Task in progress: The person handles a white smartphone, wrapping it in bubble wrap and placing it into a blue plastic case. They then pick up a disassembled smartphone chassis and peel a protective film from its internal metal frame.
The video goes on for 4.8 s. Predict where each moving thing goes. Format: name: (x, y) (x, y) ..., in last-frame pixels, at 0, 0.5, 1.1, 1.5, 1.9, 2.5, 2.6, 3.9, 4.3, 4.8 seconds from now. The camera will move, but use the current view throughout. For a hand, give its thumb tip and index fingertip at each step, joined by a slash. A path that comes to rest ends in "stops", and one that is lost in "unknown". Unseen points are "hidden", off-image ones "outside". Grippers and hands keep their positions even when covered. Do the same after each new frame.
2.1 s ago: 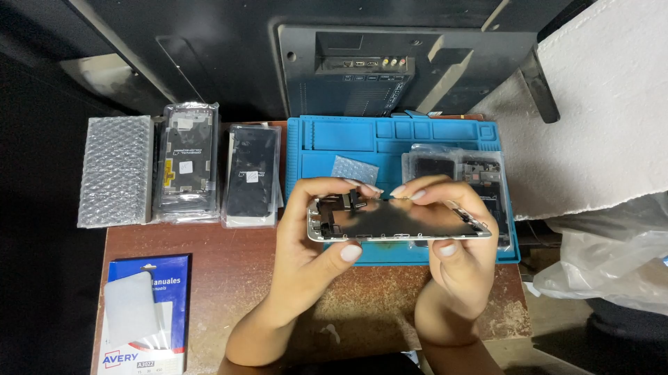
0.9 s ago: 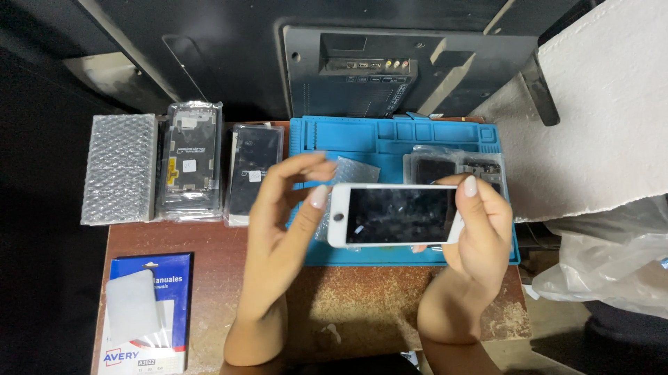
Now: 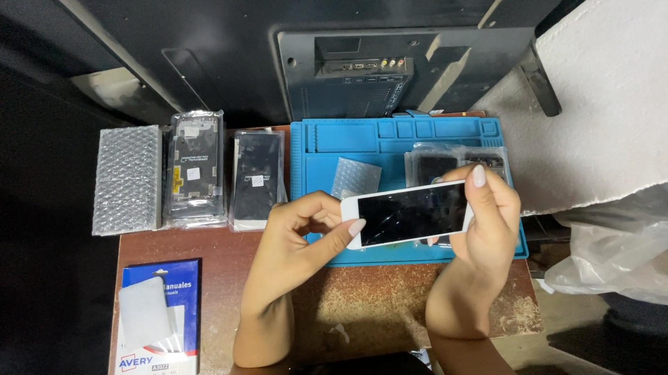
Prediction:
white smartphone screen assembly: (410, 215) (403, 196) (406, 199) (387, 220) (389, 232) (354, 224) (344, 221) (325, 215) (337, 287) (342, 353)
left hand: (360, 226)/(352, 230) (347, 206)/(348, 208) (354, 202)/(347, 201) (360, 201)/(362, 189) (364, 208)/(375, 190) (347, 196)/(307, 140) (326, 194)/(287, 135) (284, 199)/(322, 162) (301, 276)/(338, 237) (318, 338)/(350, 318)
right hand: (476, 171)/(443, 188) (476, 201)/(473, 147) (449, 207)/(469, 169) (422, 237)/(427, 218) (412, 254)/(413, 252) (388, 285)/(381, 280) (390, 272)/(377, 273) (340, 286)/(338, 267) (362, 349)/(392, 282) (363, 336)/(363, 317)

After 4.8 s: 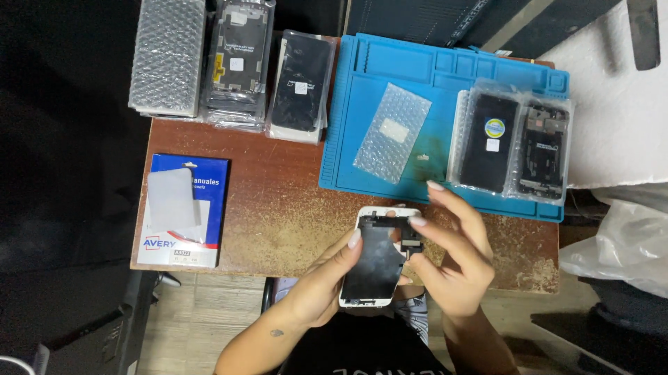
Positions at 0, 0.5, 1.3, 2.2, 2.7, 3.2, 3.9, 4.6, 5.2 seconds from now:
white smartphone screen assembly: (378, 257) (383, 271) (372, 212) (377, 215) (385, 264) (406, 289) (422, 299) stops
left hand: (357, 237)/(389, 229) (361, 241)/(412, 256) (342, 240)/(352, 210) (352, 224)/(351, 213) (379, 285)/(352, 282) (396, 321)/(386, 301) (406, 336)/(394, 313) (403, 333)/(388, 314) (405, 333)/(388, 316)
right hand: (409, 240)/(416, 218) (420, 230)/(413, 226) (428, 238)/(446, 201) (419, 272)/(414, 248) (406, 268)/(428, 228) (446, 259)/(430, 247) (449, 261)/(432, 250) (452, 262)/(425, 251) (471, 260)/(430, 249)

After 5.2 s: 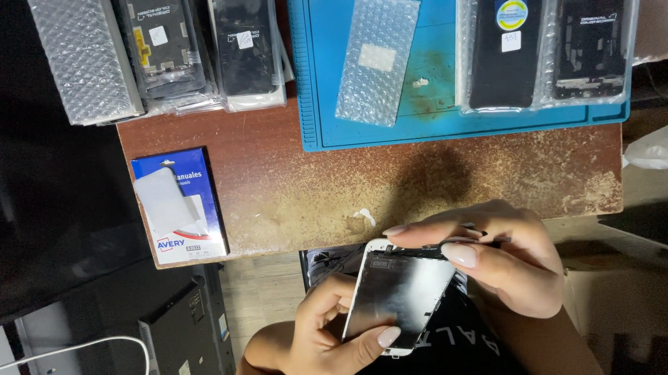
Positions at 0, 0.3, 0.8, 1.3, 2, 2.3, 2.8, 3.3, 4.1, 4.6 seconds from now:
white smartphone screen assembly: (399, 296) (399, 292) (398, 286) (379, 248) (379, 228) (366, 216) (378, 208) (382, 188) (421, 195) (389, 229)
bubble wrap pouch with white label: (377, 60) (377, 60) (377, 60) (377, 60) (377, 60) (377, 60) (377, 60) (377, 60) (383, 56) (337, 63)
left hand: (392, 332)/(373, 312) (393, 326)/(374, 307) (393, 316)/(375, 303) (381, 277)/(370, 259) (356, 246)/(362, 236) (330, 241)/(361, 225) (370, 240)/(380, 218) (410, 226)/(391, 183) (405, 102)/(353, 48) (327, 99)/(356, 59)
right hand: (452, 253)/(403, 237) (451, 250)/(406, 236) (453, 256)/(408, 237) (402, 260)/(387, 207) (443, 213)/(411, 224) (422, 203)/(420, 204) (413, 191)/(404, 162) (393, 179)/(384, 165) (430, 171)/(422, 157) (384, 209)/(370, 184)

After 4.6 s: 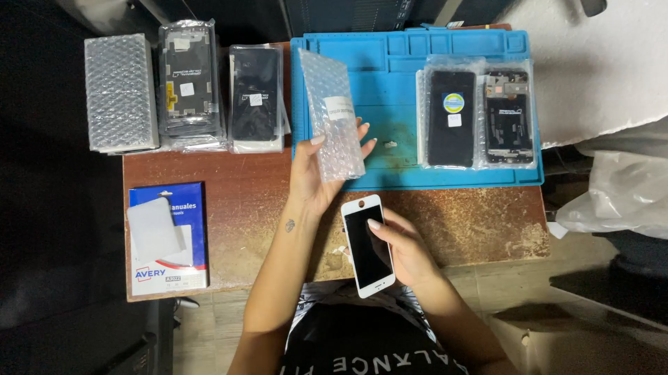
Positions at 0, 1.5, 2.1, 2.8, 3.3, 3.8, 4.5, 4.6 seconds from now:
white smartphone screen assembly: (368, 246) (335, 215) (338, 202) (329, 187) (332, 155) (344, 147) (374, 181) (387, 217)
bubble wrap pouch with white label: (332, 116) (300, 144) (285, 140) (289, 142) (313, 145) (339, 155) (356, 189) (369, 224)
left hand: (324, 138)/(346, 114) (294, 137)/(334, 122) (295, 140)/(319, 122) (301, 149)/(326, 119) (327, 161)/(355, 128) (346, 180)/(376, 144) (371, 234)/(386, 208) (361, 257)/(367, 241)
right hand: (365, 228)/(354, 208) (346, 232)/(324, 194) (360, 226)/(347, 185) (353, 234)/(352, 181) (352, 201)/(354, 201) (364, 191)/(385, 178) (411, 227)/(422, 151) (410, 225)/(409, 174)

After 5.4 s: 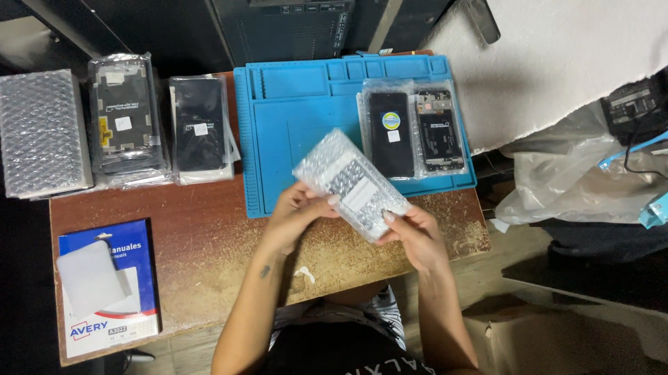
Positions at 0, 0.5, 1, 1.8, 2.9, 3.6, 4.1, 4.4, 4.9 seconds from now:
white smartphone screen assembly: (358, 194) (351, 197) (346, 211) (300, 228) (295, 259) (291, 244) (300, 243) (312, 198) (372, 178)
bubble wrap pouch with white label: (351, 185) (341, 186) (337, 201) (286, 219) (288, 261) (279, 238) (289, 239) (301, 189) (371, 167)
left hand: (337, 201)/(336, 187) (346, 198)/(343, 199) (343, 221)/(334, 232) (290, 242)/(285, 248) (314, 254)/(311, 247) (320, 249)/(313, 234) (321, 250)/(326, 238) (343, 207)/(341, 221) (377, 127)/(377, 128)
right hand: (385, 216)/(376, 207) (377, 215)/(372, 212) (371, 219)/(364, 207) (343, 240)/(340, 229) (319, 250)/(318, 237) (322, 249)/(329, 235) (336, 234)/(338, 235) (349, 217)/(353, 207) (382, 208)/(383, 207)

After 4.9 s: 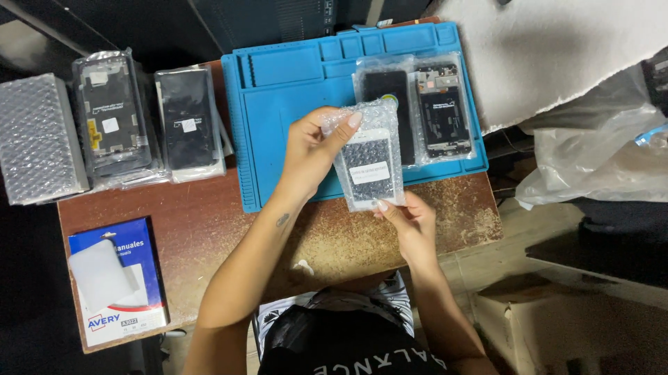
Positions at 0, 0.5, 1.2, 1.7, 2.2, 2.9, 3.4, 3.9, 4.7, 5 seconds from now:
white smartphone screen assembly: (367, 169) (394, 142) (397, 120) (390, 122) stops
bubble wrap pouch with white label: (366, 157) (392, 134) (395, 115) (389, 116) stops
phone chassis in clear plastic sleeves: (112, 117) (112, 117) (112, 117) (112, 117) (112, 117) (101, 119) (113, 55) (95, 76) (59, 107) (63, 135)
left hand: (362, 119)/(363, 119) (397, 80)/(389, 93) (386, 73)/(370, 47) (271, 94)/(271, 81) (115, 107)/(74, 97) (141, 122)/(60, 109) (95, 87)/(130, 35) (104, 136)/(68, 41) (83, 167)/outside (43, 163)/outside
right hand: (379, 201)/(381, 199) (404, 188)/(397, 184) (413, 182)/(428, 159) (378, 198)/(369, 189) (291, 206)/(281, 196) (194, 185)/(170, 182) (216, 158)/(194, 141) (204, 162)/(194, 159) (200, 155)/(184, 151) (213, 161)/(191, 147)

